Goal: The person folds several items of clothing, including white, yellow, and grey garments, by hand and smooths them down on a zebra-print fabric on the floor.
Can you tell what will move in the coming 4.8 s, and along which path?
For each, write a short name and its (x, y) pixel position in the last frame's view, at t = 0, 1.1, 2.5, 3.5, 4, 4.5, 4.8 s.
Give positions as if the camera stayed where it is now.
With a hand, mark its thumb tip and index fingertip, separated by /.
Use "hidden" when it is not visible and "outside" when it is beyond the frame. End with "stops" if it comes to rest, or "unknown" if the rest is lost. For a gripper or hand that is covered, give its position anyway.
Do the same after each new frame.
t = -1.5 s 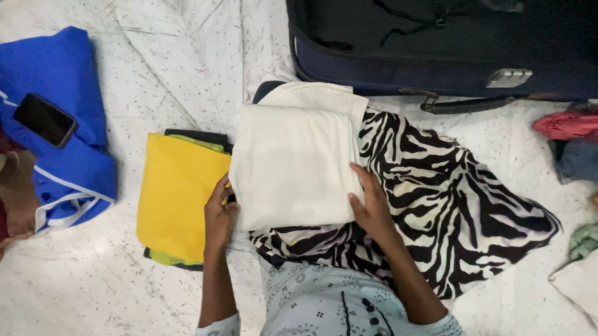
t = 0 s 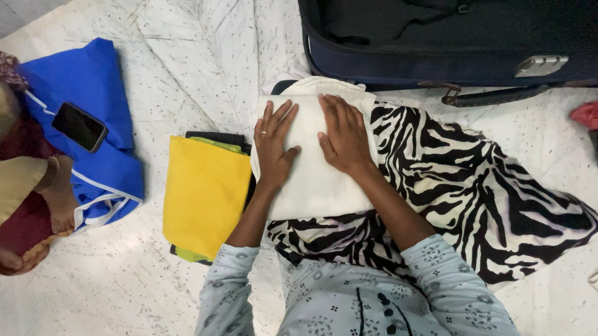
folded white garment: (314, 154) (312, 150) (330, 151) (378, 143) (258, 201) (203, 197) (192, 198)
left hand: (302, 150)/(297, 106) (305, 196)/(295, 157) (292, 150)/(285, 106) (279, 182)/(268, 122) (197, 210)/(195, 173) (167, 210)/(160, 192) (160, 213)/(151, 190)
right hand: (320, 133)/(324, 97) (302, 190)/(304, 151) (330, 139)/(331, 100) (397, 170)/(393, 132) (313, 174)/(311, 147) (241, 183)/(239, 155) (233, 181)/(235, 153)

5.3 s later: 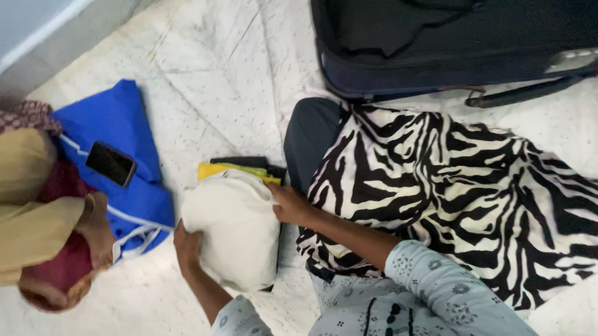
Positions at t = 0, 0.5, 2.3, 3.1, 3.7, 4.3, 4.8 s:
folded white garment: (232, 228) (240, 208) stops
grey shorts: hidden hidden outside (519, 251) (534, 267) (515, 255) (556, 282)
left hand: (200, 233)/(188, 213) (319, 195)/(304, 153) unknown
right hand: (274, 204)/(266, 185) (403, 220)/(389, 205) outside outside/(557, 307) (592, 331)/outside outside outside

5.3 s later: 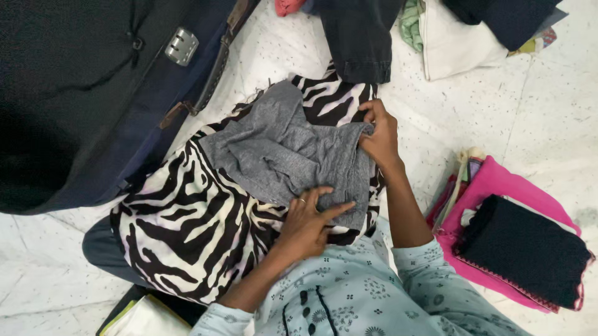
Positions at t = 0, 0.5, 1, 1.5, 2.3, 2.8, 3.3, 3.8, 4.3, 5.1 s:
grey shorts: (292, 159) (291, 158) (279, 148) (192, 71) (272, 201) (268, 149) (254, 153) (239, 103) (300, 165) (311, 159)
left hand: (321, 233)/(353, 213) (323, 220)/(345, 208) (243, 187)/(272, 148) (56, 127)/(50, 93) (229, 228)/(250, 202) (226, 201)/(206, 170) (222, 213)/(224, 171) (204, 142)/(188, 95) (257, 228)/(268, 206) (306, 196)/(293, 155)
right hand: (358, 134)/(363, 111) (363, 146)/(361, 127) (346, 113)/(338, 97) outside (339, 235)/(335, 230) (290, 82)/(291, 89) (306, 176)/(276, 148) (312, 64)/(292, 50) (362, 197)/(338, 185) (309, 187)/(304, 150)

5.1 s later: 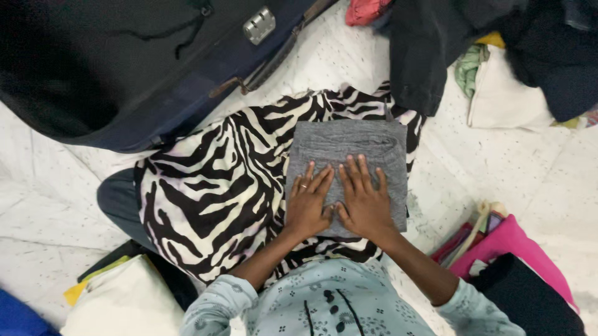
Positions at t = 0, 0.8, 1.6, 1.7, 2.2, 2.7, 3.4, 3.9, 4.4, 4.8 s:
grey shorts: (348, 175) (346, 183) (348, 183) (347, 183) (250, 188) (244, 201) (191, 202) (164, 221) (171, 208) (174, 208)
left hand: (332, 209)/(331, 167) (331, 172)/(330, 138) (313, 189)/(328, 148) (312, 199)/(328, 158) (238, 222)/(228, 191) (233, 217)/(219, 189) (147, 262)/(136, 235) (165, 280)/(122, 247) (175, 231)/(134, 205) (148, 223)/(126, 193)
right hand: (338, 202)/(344, 165) (343, 163)/(343, 133) (395, 207)/(399, 177) (393, 204)/(395, 167) (254, 238)/(240, 194) (272, 193)/(252, 173) (247, 167)/(242, 147) (222, 186)/(211, 158) (166, 224)/(131, 194) (173, 192)/(146, 165)

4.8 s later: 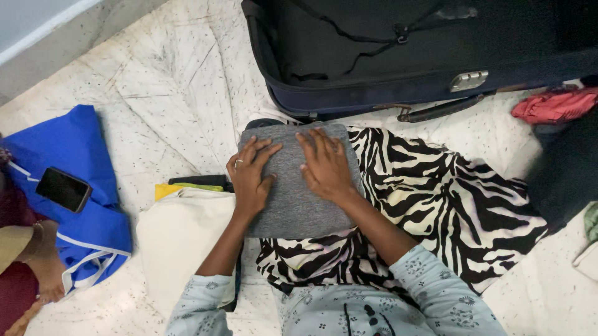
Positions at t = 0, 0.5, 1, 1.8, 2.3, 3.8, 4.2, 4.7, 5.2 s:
left hand: (275, 180)/(279, 147) (271, 176)/(269, 140) (284, 178)/(288, 139) (283, 179)/(288, 141) (282, 179)/(289, 142) (271, 225)/(255, 187) (278, 196)/(264, 153) (277, 177)/(273, 140) (272, 177)/(272, 142)
right hand: (303, 167)/(302, 134) (340, 157)/(340, 132) (293, 171)/(298, 135) (294, 171)/(298, 135) (296, 171)/(298, 136) (347, 207)/(360, 179) (314, 186)/(319, 148) (295, 170)/(292, 135) (334, 152)/(333, 140)

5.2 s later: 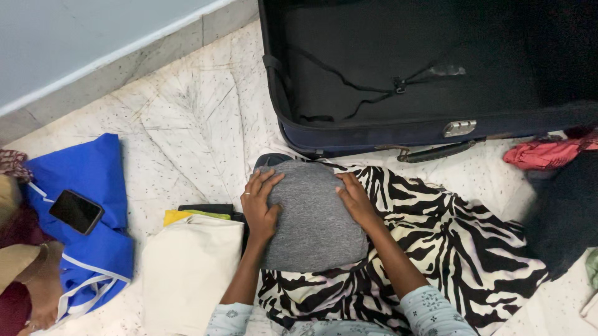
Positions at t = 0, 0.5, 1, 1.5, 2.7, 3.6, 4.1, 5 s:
grey shorts: (308, 217) (308, 220) (305, 218) (305, 218) (307, 212) (306, 213) (306, 211) (294, 214)
left hand: (279, 208)/(281, 175) (261, 218)/(280, 186) (317, 243)/(343, 249) (310, 255)/(337, 258) (275, 204)/(277, 170) (288, 207)/(293, 173) (286, 214)/(287, 177) (280, 243)/(250, 207)
right hand: (337, 187)/(336, 176) (351, 202)/(350, 185) (324, 220)/(321, 236) (317, 232)/(310, 234) (294, 205)/(288, 172) (295, 199)/(300, 169) (349, 198)/(352, 180) (332, 240)/(335, 213)

